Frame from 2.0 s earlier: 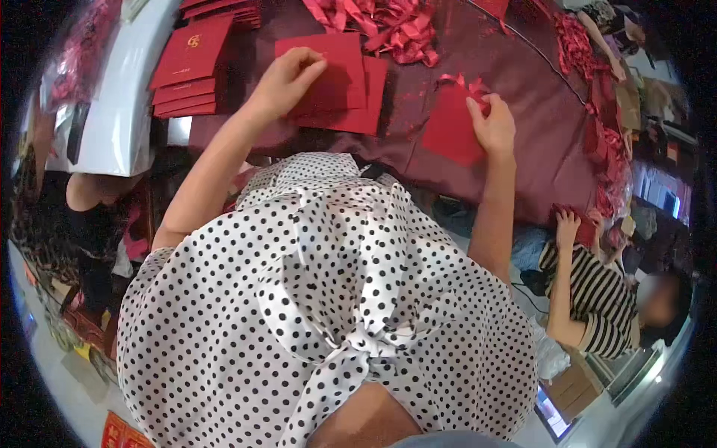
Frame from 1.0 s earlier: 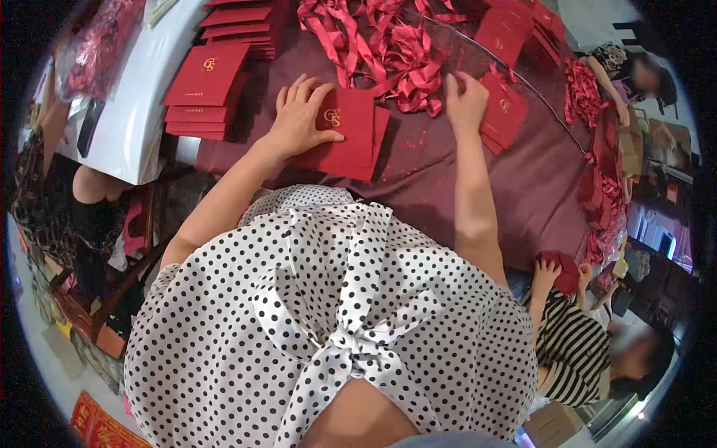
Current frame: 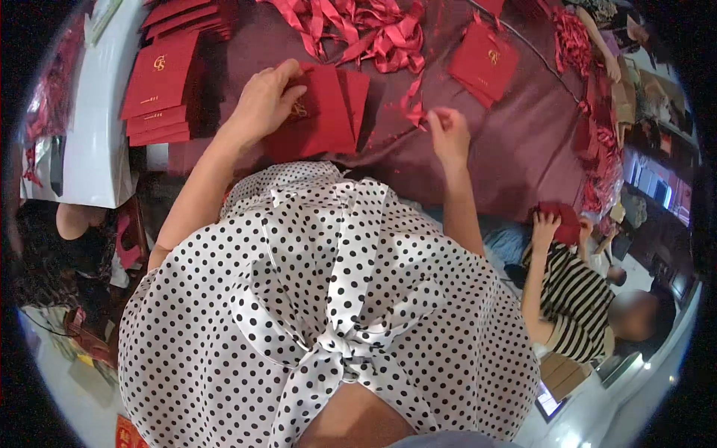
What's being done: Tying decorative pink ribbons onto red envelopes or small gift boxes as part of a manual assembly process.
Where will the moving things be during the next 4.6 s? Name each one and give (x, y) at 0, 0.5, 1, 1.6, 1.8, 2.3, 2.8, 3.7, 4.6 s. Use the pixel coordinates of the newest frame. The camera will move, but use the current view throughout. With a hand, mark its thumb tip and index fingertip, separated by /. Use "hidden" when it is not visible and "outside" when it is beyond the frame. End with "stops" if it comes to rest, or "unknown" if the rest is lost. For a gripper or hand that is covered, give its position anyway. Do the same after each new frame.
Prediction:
red paper gift bag with gold logo: (306, 110) (311, 117) (320, 129) (319, 133) (320, 131) (320, 129) (318, 130) (323, 130) (362, 123)
pink satin ribbon: (413, 105) (419, 117) (361, 118) (356, 131) (352, 133) (343, 112) (349, 127) (382, 116) (372, 111)
left hand: (302, 88)/(295, 77) (312, 84)/(309, 82) (328, 96)/(330, 97) (327, 102)/(325, 102) (326, 99)/(324, 101) (331, 98)/(328, 99) (323, 103)/(328, 98) (307, 105)/(298, 94) (330, 65)/(343, 68)
right hand: (432, 112)/(436, 110) (418, 88)/(426, 89) (350, 90)/(348, 81) (343, 104)/(344, 101) (341, 108)/(345, 107) (337, 102)/(344, 98) (339, 106)/(343, 96) (412, 136)/(420, 119) (378, 77)/(374, 62)

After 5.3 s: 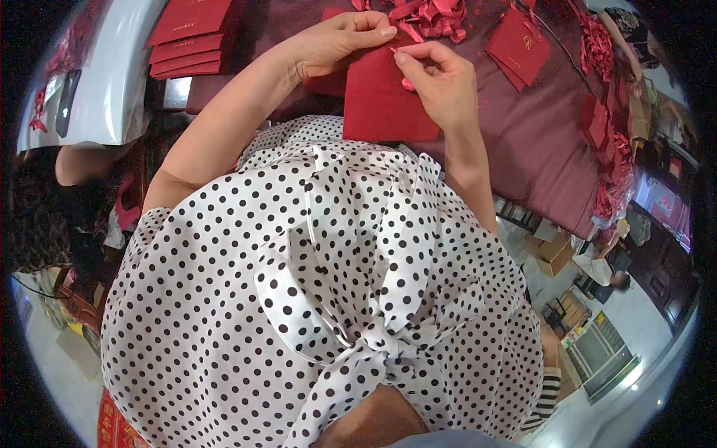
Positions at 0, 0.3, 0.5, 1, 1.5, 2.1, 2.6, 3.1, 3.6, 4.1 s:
red paper gift bag with gold logo: (389, 90) (388, 89) (380, 81) (357, 88) (356, 88) (458, 82) (361, 75) (347, 62) (365, 75) (365, 81)
pink satin ribbon: (408, 81) (419, 70) (413, 62) (396, 42) (399, 67) (506, 38) outside outside outside hidden
pink satin ribbon: hidden hidden hidden hidden hidden hidden (428, 6) (431, 24) (427, 44) (422, 48)
left hand: (394, 31)/(394, 43) (396, 42)/(390, 48) (396, 39)/(389, 37) (351, 67)/(353, 62) (345, 85)/(350, 81) (380, 15)/(382, 30) (345, 24)/(344, 26) (350, 21)/outside (367, 1)/outside (383, 48)/(383, 45)
right hand: (401, 57)/(403, 53) (397, 59)/(403, 56) (393, 52)/(402, 49) (366, 82)/(376, 72) (370, 102)/(375, 99) (555, 80)/(519, 38) (421, 9)/(421, 7) (432, 6)/(431, 8) (408, 41)/(409, 39) (404, 41)/(406, 40)

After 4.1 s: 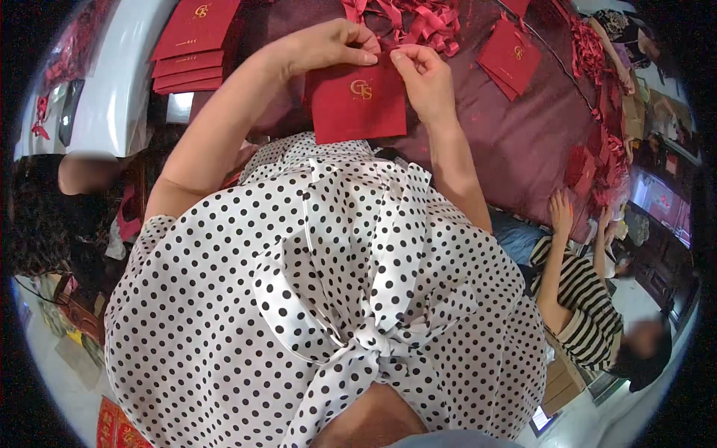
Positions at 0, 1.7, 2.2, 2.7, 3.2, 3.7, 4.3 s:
red paper gift bag with gold logo: (358, 96) (354, 94) (350, 97) (346, 93) (348, 94) (369, 105) (370, 106)
pink satin ribbon: (412, 62) (388, 56) (381, 58) (392, 67) (450, 81) (417, 93) (401, 104)
left hand: (374, 64)/(374, 61) (377, 56)/(370, 57) (356, 51)/(359, 47) (332, 25)/(332, 26) (329, 21)/(323, 23) (348, 67)/(342, 67) (352, 71)/(356, 73)
right hand: (395, 55)/(396, 55) (380, 59)/(390, 56) (371, 70)/(386, 54) (381, 74)/(392, 62) (499, 102)/(506, 93) (429, 91)/(442, 75) (383, 68)/(381, 59)

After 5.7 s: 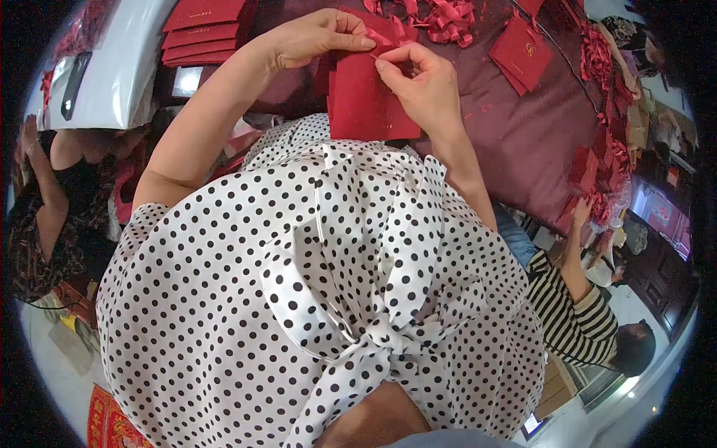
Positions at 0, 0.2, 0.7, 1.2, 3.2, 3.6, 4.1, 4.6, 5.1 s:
red paper gift bag with gold logo: (375, 92) (373, 92) (372, 91) (368, 91) (516, 80) stops
red paper gift bag with gold logo: hidden hidden hidden hidden (358, 71) (357, 82) stops
pink satin ribbon: (389, 47) (386, 43) (387, 42) (385, 39) (534, 49) stops
pink satin ribbon: hidden hidden hidden hidden (444, 31) (434, 38) (425, 52) (420, 58) (405, 71)
left hand: (374, 48)/(362, 48) (373, 46)/(363, 47) (376, 46)/(371, 47) (373, 44)/(366, 50) (366, 46)/(366, 30) (360, 59)/(358, 46) (370, 58)/(369, 54) (373, 59)/(370, 56) (371, 65)/(376, 59)
right hand: (381, 64)/(386, 63) (383, 64)/(389, 61) (384, 62)/(389, 59) (373, 59)/(380, 52) (461, 30)/(463, 23) (441, 32)/(443, 30) (405, 71)/(408, 69) (395, 69)/(401, 68) (386, 69)/(394, 66)

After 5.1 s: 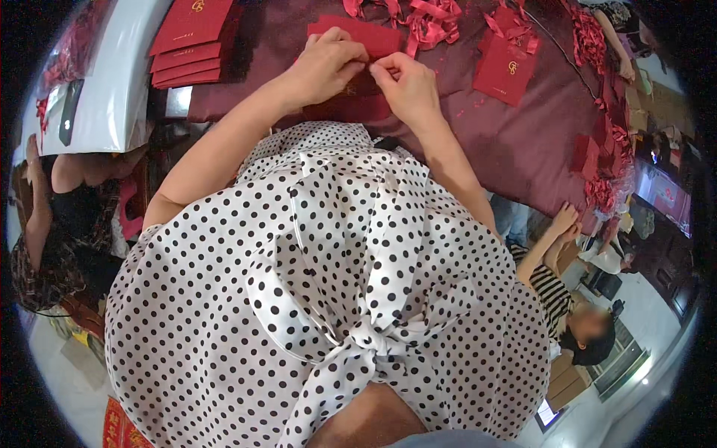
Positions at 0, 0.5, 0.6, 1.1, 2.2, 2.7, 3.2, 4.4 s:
red paper gift bag with gold logo: (347, 90) (342, 93) (341, 92) (353, 90) (366, 82) (360, 84) (364, 87) (357, 90)
pink satin ribbon: (392, 71) (387, 76) (380, 72) (360, 42) (384, 27) (375, 30) (379, 30) (386, 38)
left hand: (357, 68)/(362, 61) (355, 67)/(366, 63) (352, 58)/(359, 52) (319, 10)/outside (356, 48)/(352, 54) (359, 54)/(351, 59) (361, 59)/(349, 60) (345, 64)/(350, 59)
right hand: (373, 70)/(382, 67) (367, 78)/(377, 65) (366, 78)/(375, 63) (380, 71)/(390, 59) (383, 59)/(379, 52) (370, 61)/(376, 60) (363, 65)/(371, 63) (371, 80)/(375, 75)

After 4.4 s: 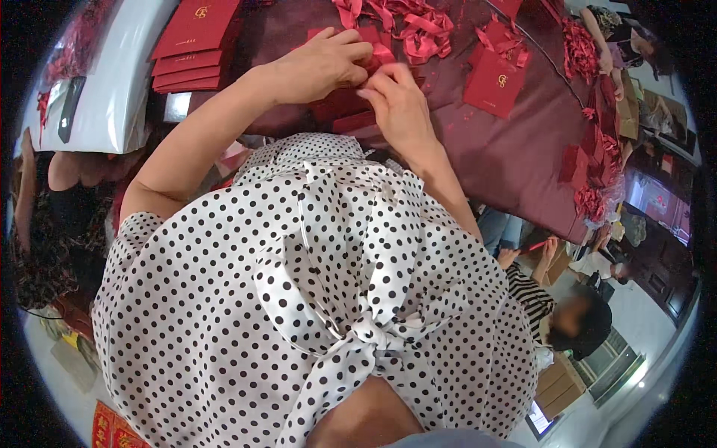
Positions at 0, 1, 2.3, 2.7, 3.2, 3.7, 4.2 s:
red paper gift bag with gold logo: (353, 103) (392, 110) (360, 85) (357, 89) (352, 90) (352, 86) (355, 100)
pink satin ribbon: (382, 54) (424, 62) hidden hidden hidden hidden hidden
left hand: (342, 77)/(347, 73) (380, 44)/(400, 33) (361, 46)/(361, 40) (364, 52)/(363, 49) (361, 48)/(362, 50) (357, 49)/(357, 52) (353, 79)/(361, 75)
right hand: (366, 94)/(371, 89) (418, 41)/(401, 55) (427, 63)/(429, 55) (386, 55)/(386, 50) (378, 58)/(382, 53) (369, 59)/(372, 46) (368, 89)/(379, 74)

